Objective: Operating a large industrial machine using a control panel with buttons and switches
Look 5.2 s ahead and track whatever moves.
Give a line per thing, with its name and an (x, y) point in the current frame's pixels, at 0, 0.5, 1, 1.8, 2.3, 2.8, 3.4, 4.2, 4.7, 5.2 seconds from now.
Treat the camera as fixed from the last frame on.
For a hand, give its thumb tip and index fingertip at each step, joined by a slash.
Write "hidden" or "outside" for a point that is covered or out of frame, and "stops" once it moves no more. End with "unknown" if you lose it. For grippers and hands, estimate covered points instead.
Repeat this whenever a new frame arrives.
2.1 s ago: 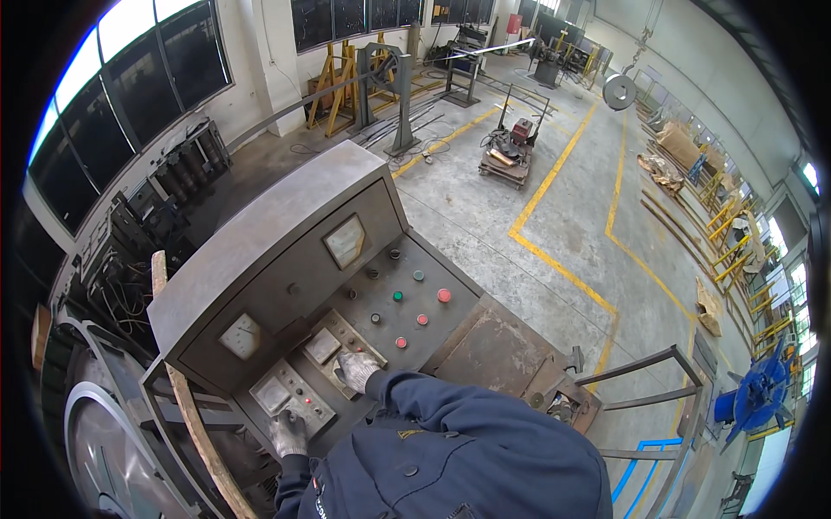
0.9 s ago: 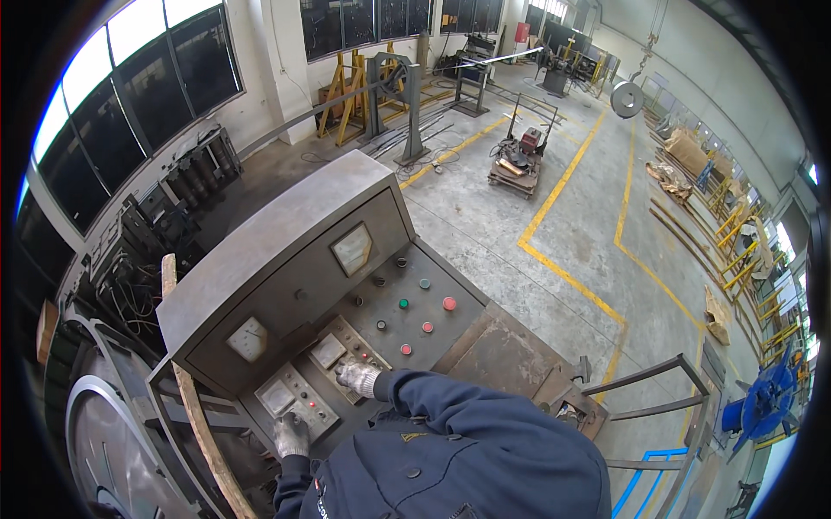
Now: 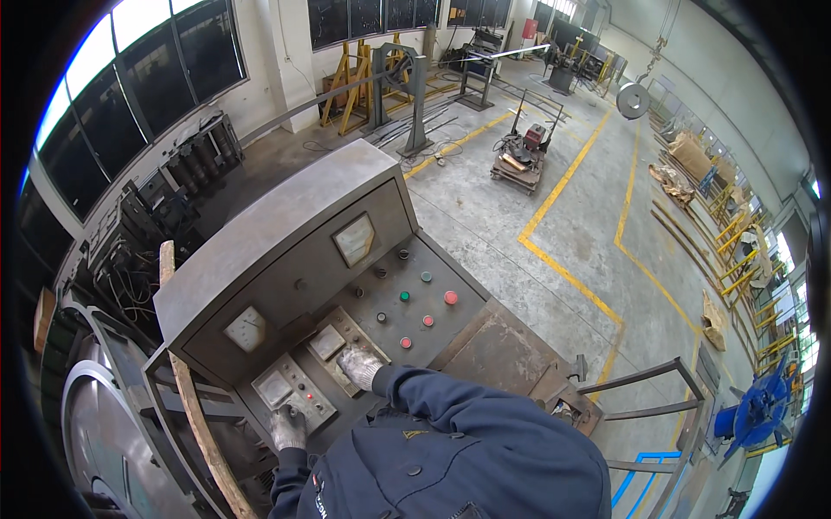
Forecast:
right hand: (349, 369)/(346, 364) (348, 370)/(343, 366) (350, 367)/(342, 360) (357, 360)/(354, 348) stops

